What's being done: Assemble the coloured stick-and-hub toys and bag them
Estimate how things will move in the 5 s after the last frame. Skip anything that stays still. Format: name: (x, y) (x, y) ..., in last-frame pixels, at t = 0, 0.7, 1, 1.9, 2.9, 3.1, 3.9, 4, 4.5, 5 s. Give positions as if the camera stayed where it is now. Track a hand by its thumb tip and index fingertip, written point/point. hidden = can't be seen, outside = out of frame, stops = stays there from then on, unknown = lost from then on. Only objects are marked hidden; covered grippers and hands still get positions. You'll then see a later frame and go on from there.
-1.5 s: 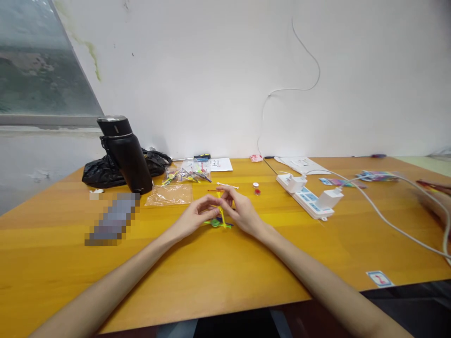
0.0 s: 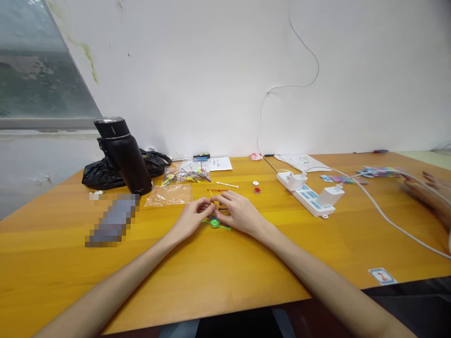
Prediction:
yellow plastic stick: (214, 202) (214, 198) (216, 207) hidden hidden hidden (213, 197) (212, 199) (209, 199) (224, 189)
yellow suction hub: hidden (214, 201) (214, 207) hidden hidden hidden hidden (203, 199) (196, 200) (191, 197)
left hand: (216, 205)/(216, 210) (217, 204)/(215, 209) (219, 207)/(215, 214) (215, 208)/(210, 216) (217, 203)/(216, 210) (219, 206)/(217, 211) (211, 199)/(210, 200) (214, 201)/(214, 200) (210, 198)/(209, 201) (200, 193)/(200, 191)
right hand: (216, 211)/(210, 203) (215, 210)/(212, 201) (214, 214)/(218, 210) (216, 212)/(218, 218) (214, 212)/(214, 209) (216, 214)/(214, 209) (221, 204)/(213, 196) (220, 205)/(215, 196) (220, 203)/(219, 201) (232, 193)/(232, 194)

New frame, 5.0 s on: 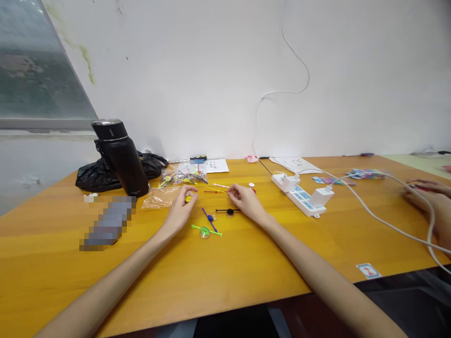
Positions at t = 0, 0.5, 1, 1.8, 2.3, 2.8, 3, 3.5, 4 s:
yellow suction hub: (188, 198) (192, 201) (197, 199) (210, 207) (214, 205) (237, 197) (245, 194) (263, 189) (263, 189)
black plastic stick: (228, 211) (228, 211) (228, 211) (228, 211) (228, 211) (228, 211) (228, 211) (217, 206) (217, 208)
black suction hub: (230, 212) (230, 212) (230, 212) (230, 212) (230, 212) (230, 212) (230, 212) (223, 210) (216, 209)
left hand: (197, 194)/(197, 193) (199, 198)/(201, 196) (202, 203)/(206, 197) (214, 212)/(212, 198) (214, 212)/(212, 199) (208, 206)/(211, 201) (207, 207)/(212, 203) (202, 206)/(209, 201) (217, 216)/(217, 204)
right hand: (229, 194)/(228, 196) (230, 194)/(226, 189) (231, 193)/(221, 191) (213, 212)/(209, 205) (215, 209)/(212, 204) (264, 186)/(264, 185) (261, 186)/(264, 185) (216, 208)/(224, 212) (215, 199)/(218, 206)

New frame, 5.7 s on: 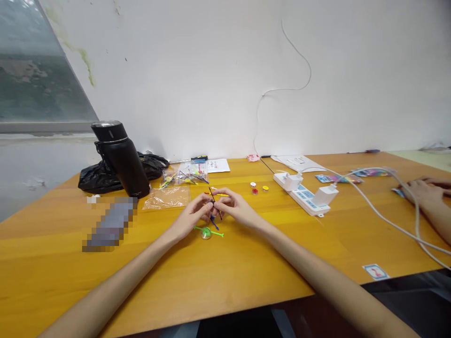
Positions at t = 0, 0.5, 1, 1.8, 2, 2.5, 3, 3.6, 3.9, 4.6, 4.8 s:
black plastic stick: (215, 203) (211, 205) (212, 204) (223, 187) (231, 181) (218, 196) (220, 197) (217, 197) (221, 197) stops
black suction hub: (213, 201) (211, 203) (208, 202) (197, 196) (195, 195) (199, 195) (203, 198) (203, 197) (208, 201) (213, 204) (226, 185)
left hand: (214, 204)/(215, 206) (215, 208)/(212, 210) (213, 205)/(213, 210) (198, 192)/(204, 196) (196, 191)/(198, 193) (200, 192)/(201, 193) (205, 195)/(204, 195) (204, 194)/(204, 195) (208, 197)/(206, 195) (210, 200)/(212, 199) (205, 195)/(210, 197)
right hand: (214, 204)/(211, 197) (212, 209)/(211, 204) (213, 208)/(213, 205) (225, 190)/(221, 186) (235, 183)/(232, 180) (227, 200)/(217, 194) (224, 193)/(223, 183) (226, 197)/(220, 195) (217, 202)/(212, 193) (213, 209)/(211, 204) (228, 191)/(223, 187)

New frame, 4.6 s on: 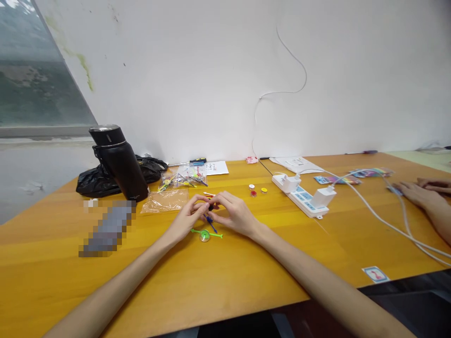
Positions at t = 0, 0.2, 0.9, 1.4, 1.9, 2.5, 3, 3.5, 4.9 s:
black suction hub: (211, 207) (224, 188) (243, 188) stops
blue plastic stick: (213, 225) (213, 225) (211, 226) (209, 210) (209, 205) (212, 206) (212, 208) (207, 209) (212, 199)
blue suction hub: (210, 220) (210, 220) (210, 219) (209, 211) (209, 202) (211, 202) (210, 210) (204, 210) (191, 204)
left hand: (209, 203)/(210, 202) (203, 198)/(208, 200) (213, 220)/(217, 218) (209, 207)/(212, 203) (207, 203)/(208, 201) (211, 207)/(210, 201) (215, 215)/(213, 210) (209, 210)/(209, 207) (196, 210)/(199, 196)
right hand: (211, 212)/(209, 207) (226, 194)/(222, 189) (243, 190)/(239, 190) (230, 192)/(223, 189) (211, 210)/(206, 198) (213, 208)/(211, 197) (215, 210)/(212, 210) (211, 210)/(209, 209) (226, 203)/(226, 203)

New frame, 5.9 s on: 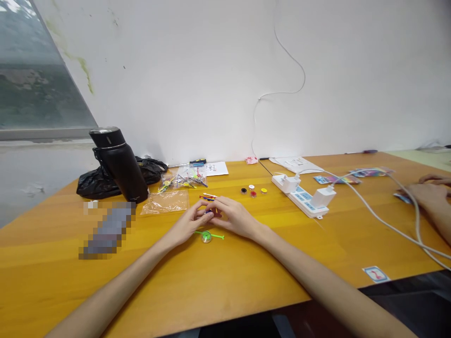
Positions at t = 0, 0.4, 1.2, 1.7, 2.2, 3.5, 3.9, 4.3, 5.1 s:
blue suction hub: (208, 211) (219, 200) (247, 196) stops
green plastic stick: (209, 235) (209, 235) (209, 234) (207, 217) (211, 209) (211, 207) (211, 212) (212, 217) (216, 220)
green suction hub: (206, 237) (206, 237) (206, 234) (205, 215) (210, 208) (211, 209) (210, 213) hidden hidden
left hand: (214, 213)/(216, 210) (210, 207)/(213, 209) (209, 244)/(212, 232) (208, 208)/(206, 210) (209, 206)/(213, 204) (212, 210)/(216, 209) (214, 214)/(216, 218) (213, 217)/(214, 225) (217, 224)/(215, 228)
right hand: (210, 219)/(206, 212) (219, 204)/(217, 200) (249, 197)/(245, 194) (225, 202)/(219, 199) (215, 212)/(216, 211) (213, 213)/(208, 210) (213, 217)/(209, 215) (214, 222)/(213, 220) (214, 228)/(213, 227)

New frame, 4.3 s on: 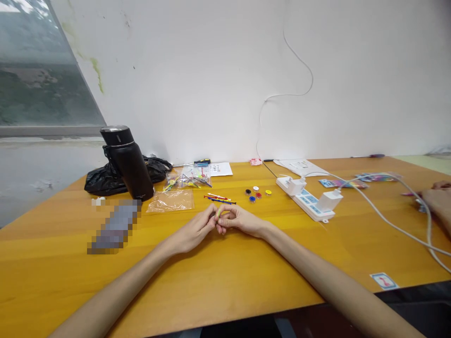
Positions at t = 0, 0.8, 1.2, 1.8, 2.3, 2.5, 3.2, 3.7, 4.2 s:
green plastic stick: (218, 217) (221, 221) (223, 223) (222, 218) (216, 206) (216, 206) (212, 207) (223, 207) (216, 200)
green suction hub: hidden hidden hidden hidden (215, 207) (215, 206) (207, 209) (210, 211) (202, 209)
left hand: (219, 217)/(219, 225) (223, 224)/(220, 228) (222, 231)/(219, 230) (222, 223)/(217, 228) (220, 211)/(221, 213) (220, 210)/(221, 213) (210, 207)/(213, 213) (214, 205)/(211, 214) (208, 198)/(208, 206)
right hand: (219, 223)/(218, 221) (220, 228)/(219, 228) (221, 230)/(220, 231) (221, 227)/(219, 226) (220, 209)/(214, 207) (219, 210)/(215, 209) (219, 212)/(214, 212) (220, 207)/(217, 208) (225, 198)/(225, 206)

